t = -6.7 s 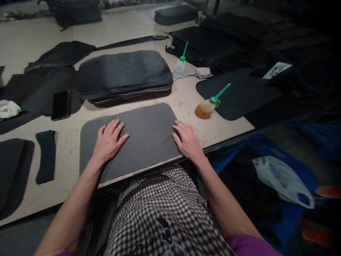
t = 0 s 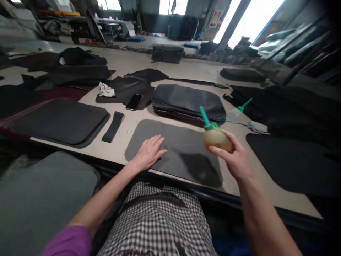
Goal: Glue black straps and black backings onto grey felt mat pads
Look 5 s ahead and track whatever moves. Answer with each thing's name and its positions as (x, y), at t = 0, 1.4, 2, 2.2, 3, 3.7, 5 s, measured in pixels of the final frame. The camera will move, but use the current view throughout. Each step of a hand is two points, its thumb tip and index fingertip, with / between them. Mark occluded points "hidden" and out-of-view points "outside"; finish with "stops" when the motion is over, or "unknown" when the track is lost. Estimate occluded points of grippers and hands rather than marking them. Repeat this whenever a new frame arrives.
amber glue bottle with green nozzle: (216, 139) (157, 120) (157, 122) (157, 123) (153, 129) (150, 129) (169, 120)
left hand: (165, 151)/(164, 140) (170, 158)/(166, 143) (170, 157)/(167, 143) (170, 157)/(166, 143) (169, 158)/(166, 144) (170, 158)/(166, 144) (166, 144)/(162, 133)
right hand: (211, 147)/(219, 132) (155, 119)/(163, 117) (153, 121)/(163, 118) (155, 121)/(163, 119) (152, 133)/(156, 125) (149, 134)/(152, 123) (166, 123)/(170, 113)

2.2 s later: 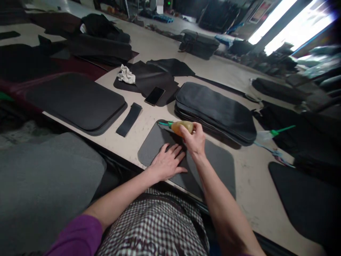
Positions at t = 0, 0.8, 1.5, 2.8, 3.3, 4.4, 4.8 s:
amber glue bottle with green nozzle: (182, 128) (178, 136) (176, 136) (197, 129) (209, 136) (241, 150) (226, 142)
left hand: (188, 170)/(185, 153) (187, 170)/(185, 153) (188, 171)/(185, 154) (184, 153)/(181, 139) (183, 153)/(180, 139) unknown
right hand: (181, 126)/(188, 125) (178, 142)/(182, 132) (174, 142)/(179, 129) (194, 132)/(201, 122) (207, 138)/(214, 130) (240, 151)/(247, 146) (222, 145)/(230, 137)

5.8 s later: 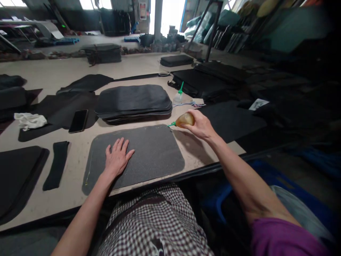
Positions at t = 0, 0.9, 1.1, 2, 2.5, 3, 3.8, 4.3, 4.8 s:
amber glue bottle with green nozzle: (185, 120) (187, 130) (167, 134) (109, 173) (155, 164) (203, 157) (197, 137) (217, 149) (180, 144)
left hand: (132, 150)/(128, 141) (131, 150)/(128, 142) (114, 147)/(116, 141) (95, 180)/(94, 178) (96, 179)/(92, 177) (95, 178)/(92, 177) (148, 161)/(149, 154) (148, 161)/(149, 153) (128, 180)/(134, 172)
right hand: (182, 125)/(184, 114) (190, 129)/(185, 127) (161, 134)/(163, 128) (93, 187)/(93, 172) (143, 177)/(142, 162) (200, 162)/(200, 149) (196, 136)/(200, 130) (216, 145)/(217, 140) (174, 148)/(173, 139)

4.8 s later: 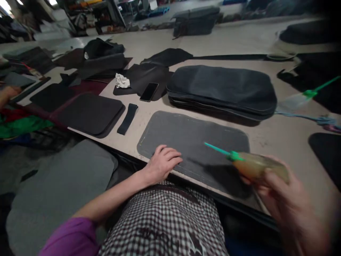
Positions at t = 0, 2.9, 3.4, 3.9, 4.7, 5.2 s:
amber glue bottle with green nozzle: (257, 168) (310, 174) stops
black strap: (128, 119) (122, 63) (219, 203) (224, 208) (221, 159) (220, 156)
left hand: (175, 165)/(184, 162) (120, 70)/(119, 66) (201, 236)/(204, 232) (226, 162)/(214, 162) (221, 125)/(221, 122) (221, 125)/(221, 123)
right hand: (260, 171)/(259, 158) (210, 171)/(196, 166) (226, 173)/(215, 170) (221, 178)/(219, 161) (236, 173)/(233, 166) (233, 172)/(231, 169)

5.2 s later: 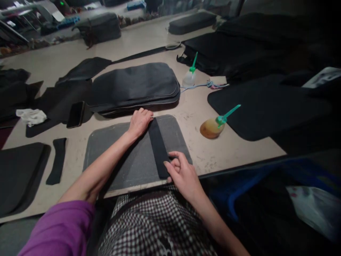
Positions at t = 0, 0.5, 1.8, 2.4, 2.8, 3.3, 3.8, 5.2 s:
black strap: (56, 161) (56, 161) (53, 146) (81, 163) (122, 200) (118, 186) (117, 157) (114, 157)
left hand: (152, 119)/(152, 117) (151, 119)/(152, 120) (68, 149)/(71, 141) (51, 199)/(61, 187) (100, 247)/(112, 234) (99, 160)/(103, 160) (109, 129)/(109, 129) (110, 134)/(113, 130)
right hand: (166, 161)/(168, 156) (163, 167)/(168, 163) (160, 173)/(157, 173) (96, 195)/(100, 192) (103, 180)/(105, 188) (102, 182)/(112, 161) (111, 169)/(112, 162) (101, 177)/(112, 168)

